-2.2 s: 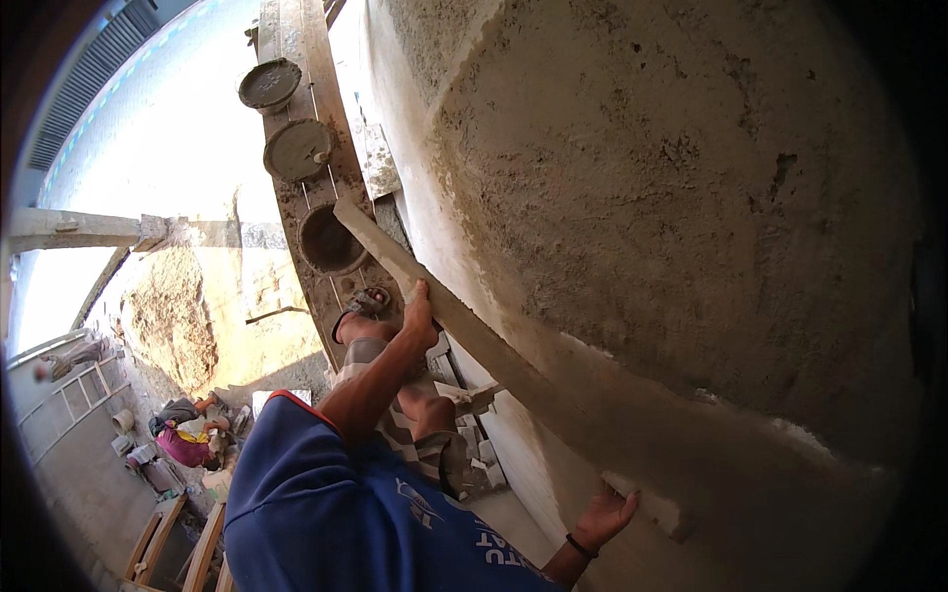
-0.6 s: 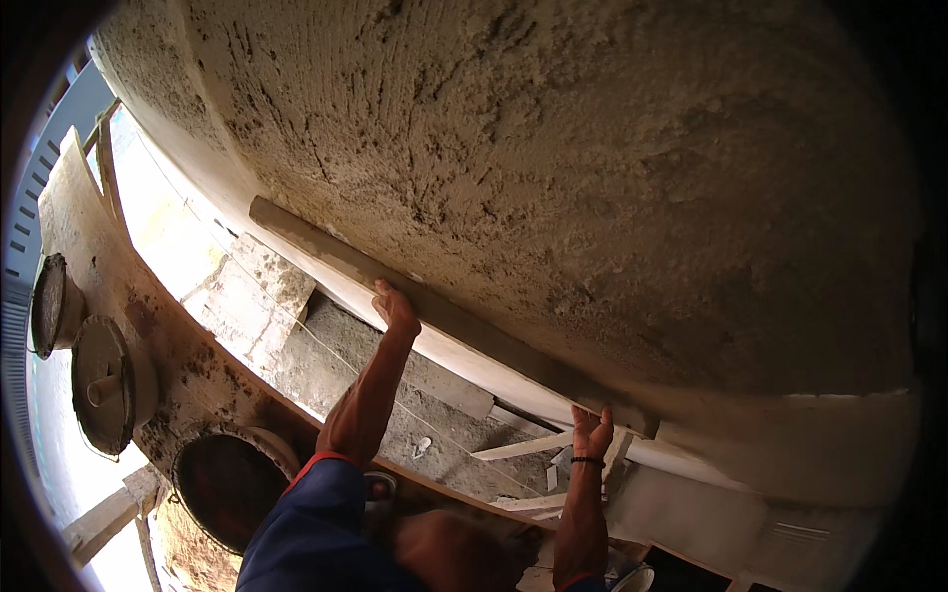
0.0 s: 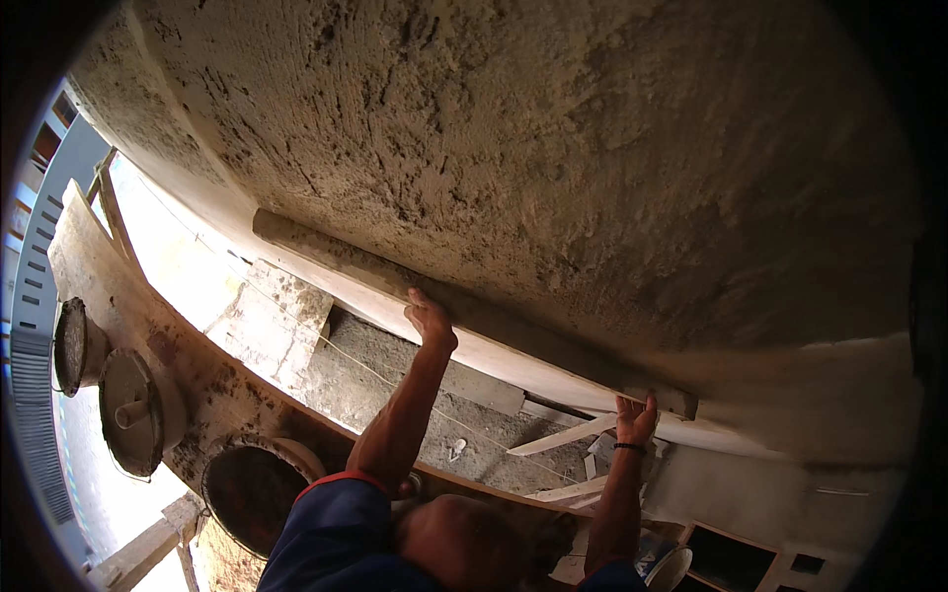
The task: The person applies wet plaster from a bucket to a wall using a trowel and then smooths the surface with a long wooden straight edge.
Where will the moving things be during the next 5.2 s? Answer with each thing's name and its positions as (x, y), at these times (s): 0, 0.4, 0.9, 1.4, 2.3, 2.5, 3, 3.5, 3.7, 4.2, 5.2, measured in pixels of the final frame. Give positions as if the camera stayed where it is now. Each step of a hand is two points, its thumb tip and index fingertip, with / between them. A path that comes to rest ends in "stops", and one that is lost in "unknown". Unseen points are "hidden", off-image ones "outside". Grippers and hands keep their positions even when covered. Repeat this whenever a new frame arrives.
long wooden straight edge: (477, 317) (459, 291) (488, 312) (471, 281) (457, 254) (446, 220) (478, 188) (656, 214) (723, 220) (725, 371) hidden
left hand: (411, 283)/(417, 296) (343, 231)/(368, 237) (415, 274)/(417, 289) (299, 199)/(329, 200) (350, 199)/(380, 216) (274, 145)/(319, 147) (213, 83)/(245, 84) (314, 25)/(354, 41) outside/(434, 19) (391, 171)/(460, 146) unknown
right hand: (654, 395)/(646, 384) (659, 373)/(656, 361) (669, 398)/(662, 387) (668, 367)/(668, 353) (698, 378)/(691, 359) (692, 357)/(685, 339) (710, 331)/(701, 313) (830, 381)/(814, 353) (854, 393)/(842, 372) (821, 445)/(815, 418) unknown

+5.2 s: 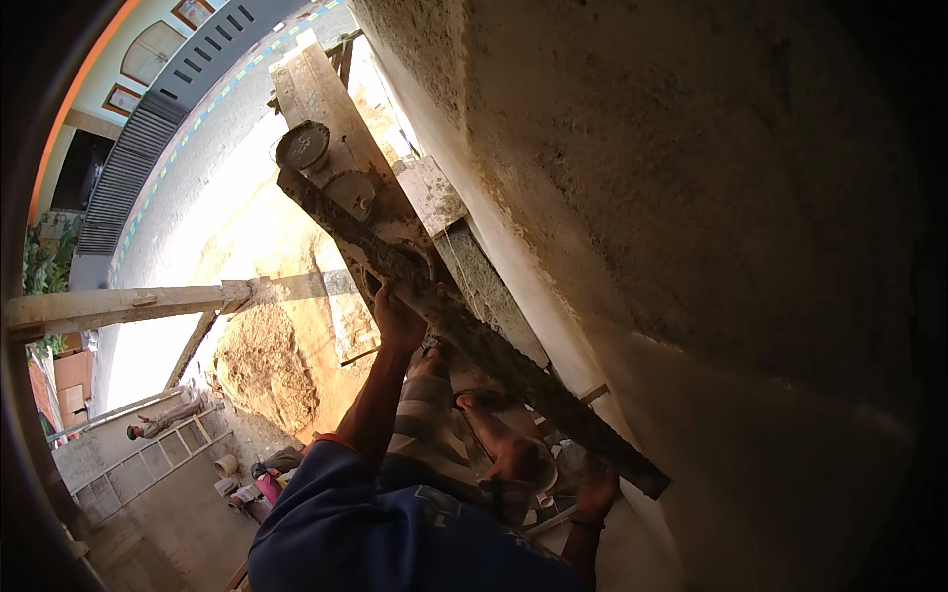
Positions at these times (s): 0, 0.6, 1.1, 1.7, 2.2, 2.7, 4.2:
long wooden straight edge: (452, 323) (302, 341) (269, 374) (276, 328) (263, 307) (235, 300) (498, 377)
left hand: (388, 282)/(413, 267) (208, 367)/(220, 335) (206, 440)/(197, 407) (315, 316)/(311, 315) (298, 303)/(287, 298) (283, 301)/(266, 285) (479, 352)/(505, 339)
right hand: (614, 469)/(612, 449) (482, 335)/(475, 323) (391, 290)/(381, 292) (557, 334)/(560, 326) (556, 394)/(559, 385) (531, 379)/(535, 363) (608, 532)/(606, 519)

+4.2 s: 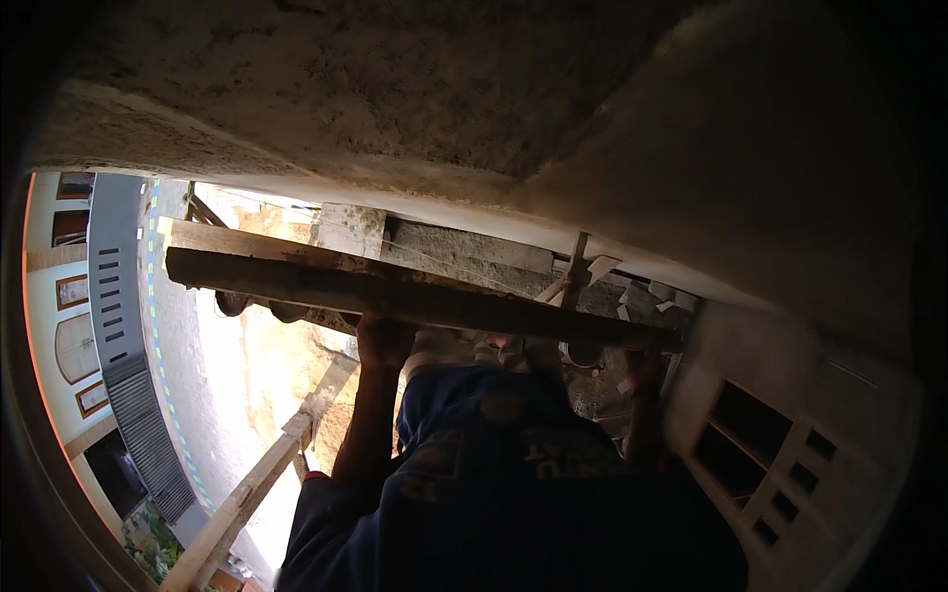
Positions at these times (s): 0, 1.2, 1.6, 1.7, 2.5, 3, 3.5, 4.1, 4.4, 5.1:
long wooden straight edge: (430, 303) (448, 218) (465, 217) (466, 214) (410, 186) (418, 186) (422, 183) (412, 170) (436, 171) (436, 169)
left hand: (376, 303)/(389, 281) (420, 208)/(426, 214) (429, 210)/(436, 213) (429, 207)/(437, 208) (337, 175)/(347, 172) (337, 175)/(345, 172) (369, 177)/(378, 171) (313, 162)/(320, 156) (344, 162)/(354, 156) (341, 156)/(352, 149)
right hand: (655, 339)/(645, 330) (566, 250)/(560, 247) (566, 241)/(561, 237) (567, 237)/(562, 233) (511, 208)/(513, 201) (505, 216)/(506, 206) (553, 222)/(551, 210) (533, 205)/(524, 195) (567, 211)/(561, 200) (575, 206)/(569, 195)

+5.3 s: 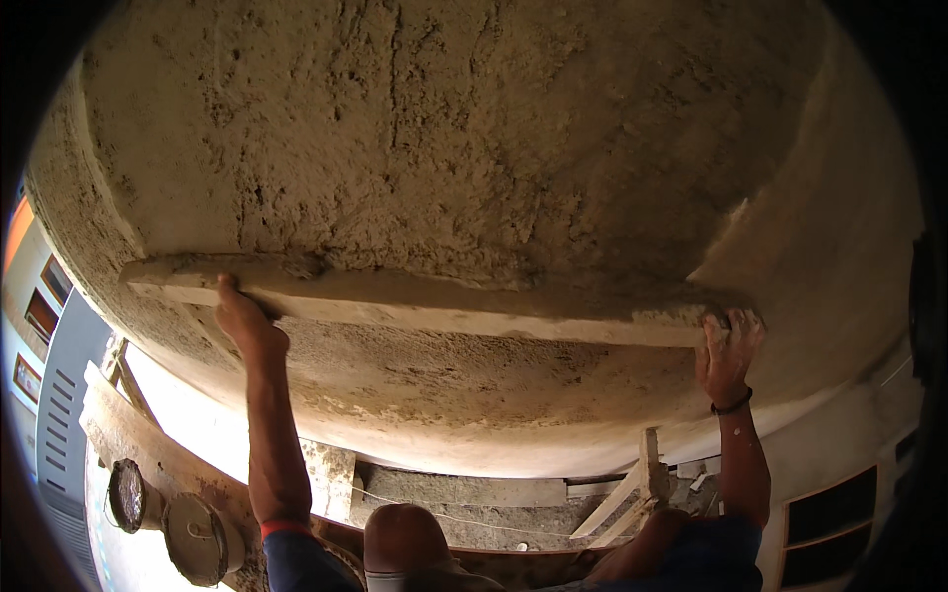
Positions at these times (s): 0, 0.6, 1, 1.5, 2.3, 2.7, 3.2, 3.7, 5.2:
long wooden straight edge: (422, 303) (430, 254) (464, 259) (444, 126) (465, 58) outside (428, 43) (416, 303) outside
left hand: (212, 272)/(240, 274) (162, 224)/(183, 230) (199, 232)/(223, 238) (120, 178)/(135, 184) (116, 133)/(134, 137) (102, 110)/(109, 102) (120, 137)/(133, 138) (212, 269)/(230, 273) unknown
right hand: (699, 336)/(697, 314) (691, 296)/(686, 264) (736, 297)/(739, 269) (719, 171)/(709, 122) (789, 179)/(801, 125) unknown

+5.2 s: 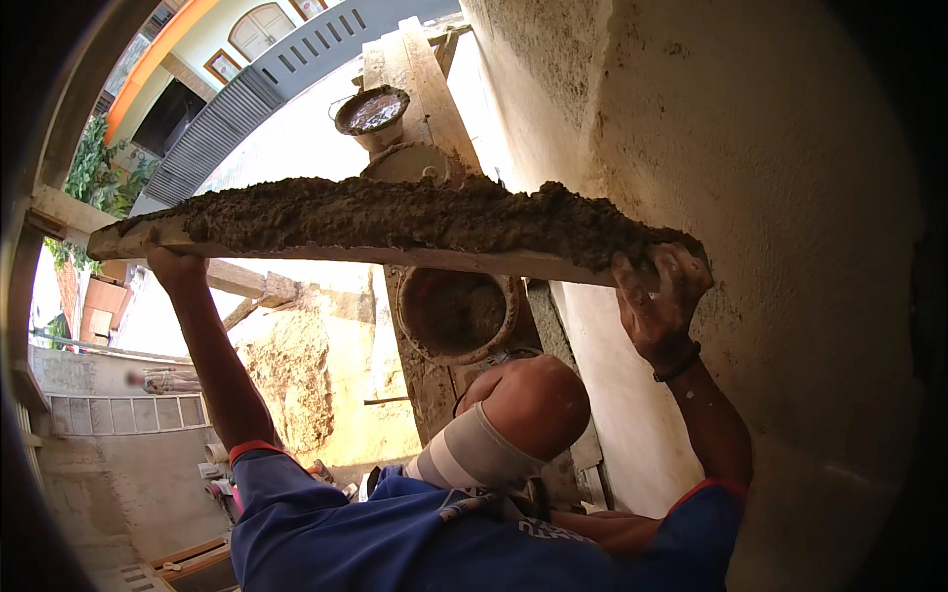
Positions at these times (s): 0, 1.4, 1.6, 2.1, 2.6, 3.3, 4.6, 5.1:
long wooden straight edge: (393, 234) (200, 283) (197, 270) (183, 267) (134, 257) (77, 200) (193, 257) (195, 303)
wooden-handled metal trowel: (430, 175) (430, 175) (424, 177) (436, 128) (427, 126) hidden (486, 326) (452, 305)
left hand: (158, 226)/(167, 210) (133, 265)/(128, 285) (136, 255)/(127, 273) (162, 262)/(128, 262) (155, 285)/(148, 264) (188, 281)/(172, 254) (171, 277)/(144, 270) (79, 282)/(59, 289)
right hand: (622, 278)/(611, 263) (435, 201)/(432, 163) (425, 181)/(426, 166) (483, 110)/(483, 108) (476, 217)/(466, 161) unknown

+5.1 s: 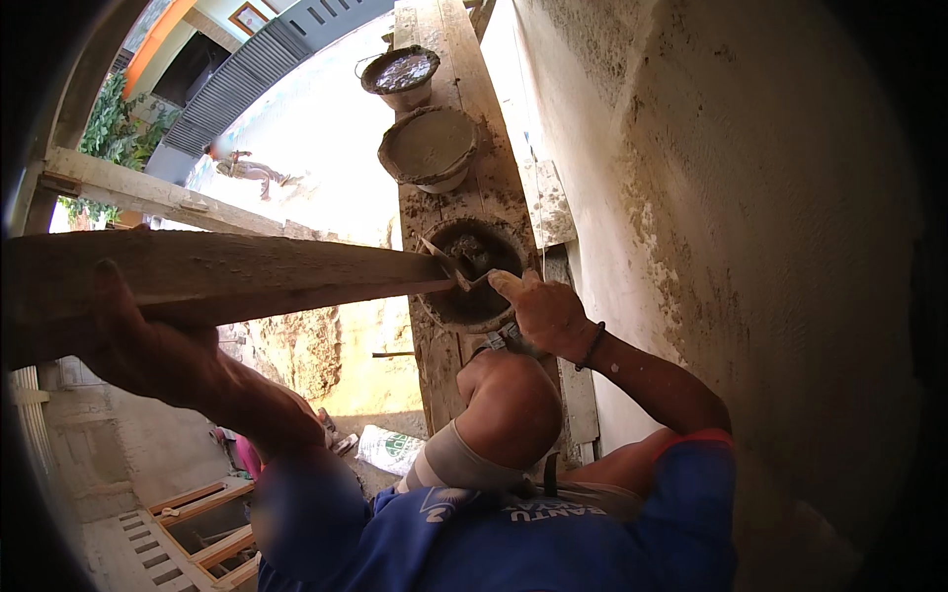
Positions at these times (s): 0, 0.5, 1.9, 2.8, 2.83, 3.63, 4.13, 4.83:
long wooden straight edge: (222, 277) (247, 295) (700, 313) hidden hidden hidden hidden hidden
wooden-handled metal trowel: (471, 281) (505, 174) hidden hidden hidden hidden hidden hidden
right hand: (524, 302)/(501, 276) (521, 210)/(511, 193) (705, 484)/(723, 472) unknown

